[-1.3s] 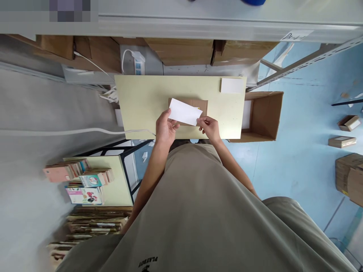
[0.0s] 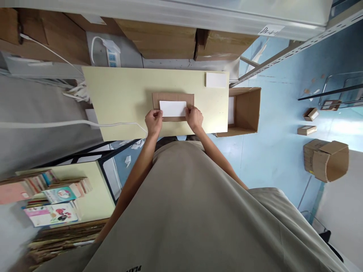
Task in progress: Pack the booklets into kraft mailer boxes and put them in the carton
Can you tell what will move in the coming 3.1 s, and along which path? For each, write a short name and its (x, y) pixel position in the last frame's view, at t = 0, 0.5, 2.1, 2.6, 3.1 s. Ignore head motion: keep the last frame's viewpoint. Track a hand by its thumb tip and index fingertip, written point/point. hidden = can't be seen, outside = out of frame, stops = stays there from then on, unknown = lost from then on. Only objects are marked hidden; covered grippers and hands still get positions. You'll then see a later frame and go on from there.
white label: (172, 109) (173, 108) (174, 111) (175, 110) (181, 109)
left hand: (162, 109)/(161, 112) (162, 110)/(162, 112) (163, 113)/(164, 114) (165, 116)/(162, 114) (165, 118)/(158, 114)
right hand: (186, 108)/(186, 111) (187, 107)/(187, 110) (163, 104)/(170, 105) (163, 104)/(169, 108) (176, 116)/(179, 111)

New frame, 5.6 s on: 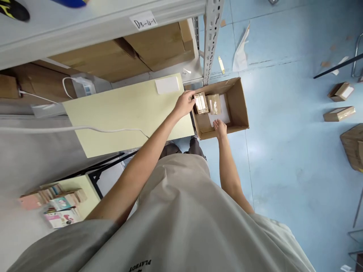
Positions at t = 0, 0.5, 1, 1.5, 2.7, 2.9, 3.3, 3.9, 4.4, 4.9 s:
teal and white booklet: (60, 202) (60, 202) (60, 202) (60, 202) (66, 201) (65, 201) (67, 200) (32, 190) (41, 153) (60, 139)
small taped parcel with white label: (201, 103) (189, 106) hidden hidden hidden hidden hidden hidden hidden hidden
left hand: (196, 100)/(198, 93) (168, 133)/(172, 130) (83, 164)/(88, 154) (39, 214)/(43, 207) (72, 204)/(71, 206) (72, 205)/(71, 206) (77, 204)/(74, 200) (37, 198)/(45, 189) (31, 167)/(56, 153) (63, 148)/(67, 141)
right hand: (218, 116)/(217, 119) (191, 125)/(193, 126) (80, 162)/(93, 157) outside/(22, 199) (68, 200)/(64, 197) unknown

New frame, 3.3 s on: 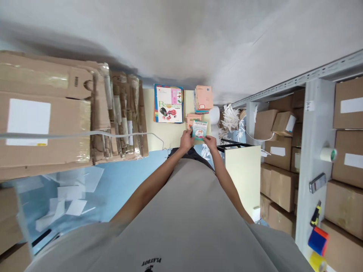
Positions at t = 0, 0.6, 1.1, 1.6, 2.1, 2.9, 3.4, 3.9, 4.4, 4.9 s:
teal and white booklet: (199, 130) (235, 149) (262, 184) (265, 193) (270, 200) (279, 203) (277, 202) (282, 200) (286, 205) (280, 202)
left hand: (193, 137)/(194, 131) (229, 150)/(226, 143) (262, 186)/(254, 178) (263, 198)/(261, 191) (275, 201)/(264, 193) (275, 211)/(276, 205) (284, 206)/(273, 197) (281, 197)/(283, 197) (291, 206)/(283, 196) (288, 206)/(274, 196)
right hand: (200, 135)/(204, 139) (239, 159)/(237, 157) (268, 196)/(260, 191) (267, 199)/(263, 193) (277, 208)/(269, 199) (279, 204)/(270, 197) (286, 210)/(277, 199) (284, 211)/(285, 205) (293, 216)/(285, 208) (287, 211)/(274, 208)

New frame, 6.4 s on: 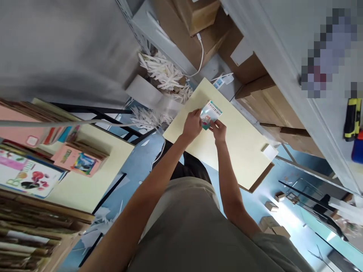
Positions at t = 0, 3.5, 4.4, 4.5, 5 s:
teal and white booklet: (210, 114) (208, 105) stops
white foam wrapping sheet: hidden (157, 103) (168, 104) (172, 108) (193, 132)
left hand: (199, 119)/(204, 109) (139, 105)/(136, 107) (150, 115)/(139, 111) (153, 121)/(144, 120) (171, 142)/(167, 141)
right hand: (209, 118)/(209, 120) (145, 82)/(158, 86) (162, 77)/(174, 72) (187, 91)/(185, 76) (234, 169)/(229, 155)

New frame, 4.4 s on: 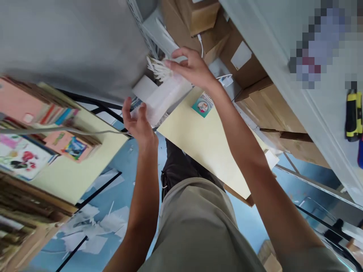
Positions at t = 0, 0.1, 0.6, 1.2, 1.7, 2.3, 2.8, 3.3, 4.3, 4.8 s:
teal and white booklet: (203, 105) (203, 105) (203, 105) (203, 105) (203, 105) (203, 105) (203, 105) (203, 105) (220, 115) (237, 166)
white foam wrapping sheet: (164, 98) (168, 104) (196, 140) (226, 158) (226, 154) (214, 145) (211, 145) (215, 144) stops
left hand: (142, 101)/(132, 97) (141, 104)/(134, 103) (155, 124)/(153, 125) (191, 120)/(186, 120) (190, 118)/(185, 119) (199, 132)/(187, 120) (205, 149)/(202, 127) (195, 123)/(197, 121) (221, 112)/(215, 107) (238, 163)/(231, 160)
right hand: (155, 62)/(169, 62) (170, 67)/(177, 63) (220, 160)/(218, 149) (252, 188)/(248, 183) (265, 172)/(261, 174) (235, 145)/(237, 148) (227, 159)/(236, 154) (201, 124)/(196, 130) (207, 117)/(198, 121) (245, 169)/(236, 165)

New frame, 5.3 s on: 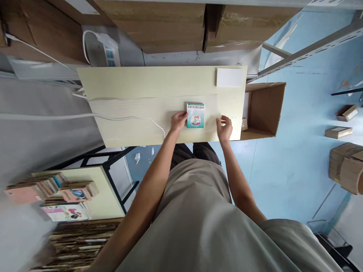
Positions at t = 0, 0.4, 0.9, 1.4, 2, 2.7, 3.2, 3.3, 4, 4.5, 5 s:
teal and white booklet: (196, 116) (195, 114) (193, 109) (191, 113) (187, 114) (181, 115) (172, 117) (170, 117) (165, 113) (155, 131) (155, 131)
white foam wrapping sheet: (156, 116) (153, 117) (147, 111) (146, 113) (142, 113) (131, 119) (127, 118) (126, 117) (132, 121) (79, 154) (79, 154)
left hand: (191, 111)/(188, 113) (190, 110)/(187, 112) (189, 115)/(188, 116) (183, 116)/(184, 116) (179, 116)/(179, 113) (189, 123)/(184, 114) (180, 128)/(184, 133) (177, 128)/(184, 133) (163, 125)/(164, 118) (121, 4)/outside (89, 7)/outside
right hand: (217, 117)/(219, 116) (209, 122)/(208, 124) (189, 123)/(188, 124) (192, 105)/(198, 103) (188, 104)/(194, 108) (178, 119)/(175, 115) (176, 112)/(173, 101) (173, 111)/(172, 102) (173, 129)/(165, 120) (128, 3)/(135, 5) outside

